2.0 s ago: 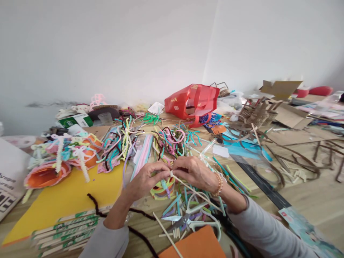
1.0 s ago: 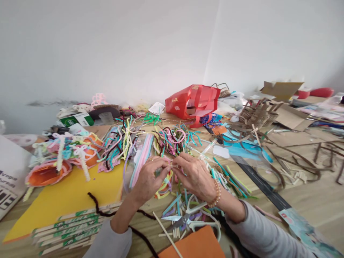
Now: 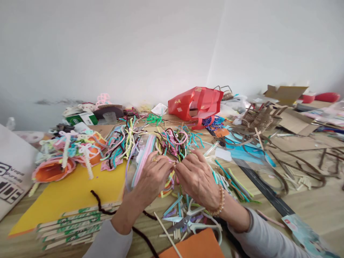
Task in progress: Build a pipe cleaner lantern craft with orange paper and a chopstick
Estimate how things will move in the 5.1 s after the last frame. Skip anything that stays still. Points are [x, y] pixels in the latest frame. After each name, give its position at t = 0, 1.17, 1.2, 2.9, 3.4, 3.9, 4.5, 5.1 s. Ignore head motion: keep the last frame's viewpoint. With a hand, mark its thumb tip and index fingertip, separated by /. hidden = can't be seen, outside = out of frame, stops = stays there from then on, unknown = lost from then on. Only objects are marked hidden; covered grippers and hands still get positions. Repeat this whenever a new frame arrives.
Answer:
wooden chopstick with white pipe cleaner wrap: [193, 154] [194, 152] [194, 152] [214, 170] [221, 194] [215, 193] [201, 189] [194, 154]
orange paper and pipe cleaner lantern: [167, 185] [167, 183] [167, 183] [171, 188] [173, 191] [170, 190] [170, 188] [166, 180]
left hand: [171, 168]/[173, 171] [169, 163]/[173, 165] [169, 163]/[173, 166] [178, 179]/[181, 182] [181, 181]/[184, 183] [178, 181]/[181, 182] [179, 179]/[181, 180] [171, 164]/[172, 169]
right hand: [177, 169]/[180, 176] [171, 166]/[171, 168] [171, 166]/[172, 168] [181, 174]/[183, 176] [188, 186]/[188, 181] [185, 184]/[183, 183] [195, 176]/[190, 181] [178, 174]/[177, 178]

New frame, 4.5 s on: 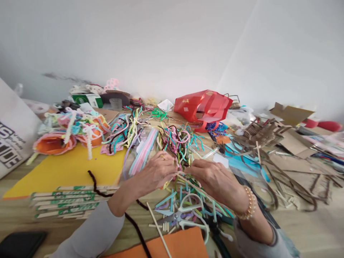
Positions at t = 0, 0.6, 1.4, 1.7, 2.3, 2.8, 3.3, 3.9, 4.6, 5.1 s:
wooden chopstick with white pipe cleaner wrap: [198, 188] [196, 154] [211, 188] [212, 194] [208, 196] [190, 167] [199, 158] [206, 190] [205, 191] [213, 186]
orange paper and pipe cleaner lantern: [168, 182] [165, 174] [158, 180] [159, 183] [159, 183] [159, 181] [155, 179] [157, 184] [157, 187] [159, 187]
left hand: [178, 176]/[179, 176] [173, 160]/[172, 164] [172, 176]/[171, 181] [176, 182]/[173, 186] [178, 179]/[175, 182] [174, 168]/[177, 168] [171, 162]/[172, 166] [174, 177]/[170, 185] [177, 180]/[176, 185] [179, 178]/[178, 184]
right hand: [194, 175]/[189, 179] [178, 171]/[176, 174] [176, 171]/[175, 177] [179, 175]/[181, 180] [180, 179]/[178, 177] [178, 175]/[174, 177] [176, 171]/[175, 181] [178, 172]/[178, 182] [182, 174]/[180, 181] [183, 175]/[180, 178]

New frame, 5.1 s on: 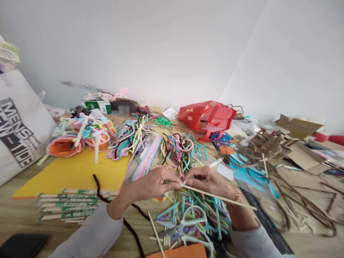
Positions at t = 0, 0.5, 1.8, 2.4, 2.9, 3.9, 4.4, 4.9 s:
wooden chopstick with white pipe cleaner wrap: [218, 197] [215, 197] [206, 165] [205, 163] [203, 163] [201, 160] [206, 166] [216, 182]
left hand: [183, 187]/[182, 193] [183, 185]/[184, 188] [179, 174]/[176, 182] [182, 174]/[180, 179] [180, 175]/[180, 179] [181, 171]/[178, 178] [179, 172]/[177, 180] [182, 182]/[177, 193]
right hand: [187, 184]/[184, 187] [187, 180]/[184, 182] [182, 172]/[179, 173] [180, 172]/[181, 174] [182, 171]/[181, 173] [180, 172]/[178, 172] [179, 174]/[178, 174] [181, 176]/[184, 178]

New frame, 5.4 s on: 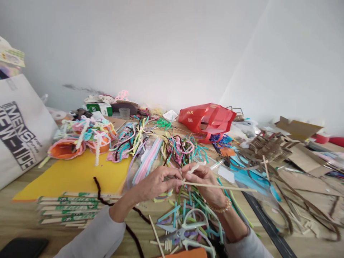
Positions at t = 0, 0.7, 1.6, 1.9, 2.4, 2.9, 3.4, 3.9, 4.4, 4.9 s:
wooden chopstick with white pipe cleaner wrap: [219, 187] [210, 168] [206, 169] [206, 166] [215, 178] [215, 180] [208, 167] [211, 170] [211, 183] [203, 179]
left hand: [185, 183]/[183, 190] [181, 175]/[182, 178] [181, 176]/[182, 178] [180, 173]/[180, 176] [181, 176]/[178, 183] [180, 180]/[175, 189] [180, 178]/[182, 172] [177, 175]/[178, 178] [178, 181]/[179, 184] [180, 183]/[180, 178]
right hand: [185, 176]/[183, 173] [188, 172]/[185, 171] [183, 175]/[182, 186] [182, 176]/[179, 183] [181, 180]/[177, 186] [180, 183]/[178, 182] [184, 172]/[186, 176] [181, 177]/[182, 179] [184, 182]/[181, 189] [183, 180]/[183, 183]

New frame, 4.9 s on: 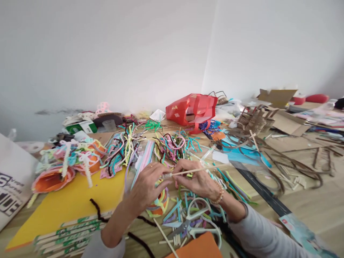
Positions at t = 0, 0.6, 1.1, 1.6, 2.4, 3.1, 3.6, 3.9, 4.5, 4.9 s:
wooden chopstick with white pipe cleaner wrap: [192, 171] [202, 180] [203, 180] [205, 187] [204, 188] [185, 185] [188, 166] [190, 155] [189, 157] [198, 167]
orange paper and pipe cleaner lantern: [158, 203] [157, 202] [156, 206] [153, 199] [159, 191] [161, 194] [159, 191] stops
left hand: [171, 181]/[171, 176] [170, 181]/[171, 183] [172, 183]/[171, 185] [171, 175]/[173, 178] [173, 181]/[175, 183] [178, 183]/[177, 185] [175, 173]/[174, 176] [171, 167]/[173, 170] [170, 167]/[173, 170] [174, 175]/[174, 179]

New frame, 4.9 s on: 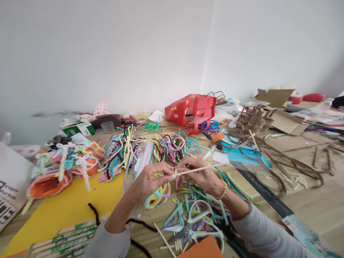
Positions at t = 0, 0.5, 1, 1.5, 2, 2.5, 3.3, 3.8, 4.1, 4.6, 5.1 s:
wooden chopstick with white pipe cleaner wrap: [199, 169] [210, 191] [209, 182] [207, 180] [198, 194] [176, 182] [182, 227] [169, 223] [167, 222] [165, 223] [164, 222]
orange paper and pipe cleaner lantern: [157, 193] [157, 198] [158, 197] [158, 195] [155, 195] [157, 192] [159, 177] [160, 175] [159, 176] stops
left hand: [174, 178]/[175, 181] [179, 189]/[177, 194] [177, 185]/[179, 188] [178, 183]/[179, 188] [174, 185]/[176, 189] [172, 178]/[174, 172] [171, 186]/[171, 196] [170, 191]/[169, 196] [168, 191]/[165, 198] [166, 190]/[162, 200] [166, 191]/[162, 201]
right hand: [177, 171]/[177, 175] [178, 184]/[178, 186] [180, 176]/[177, 175] [182, 174]/[182, 175] [177, 183]/[178, 184] [174, 186]/[176, 189] [167, 194]/[171, 196] [171, 189]/[175, 201] [168, 197]/[174, 208] [173, 199]/[172, 204] [178, 173]/[180, 175]

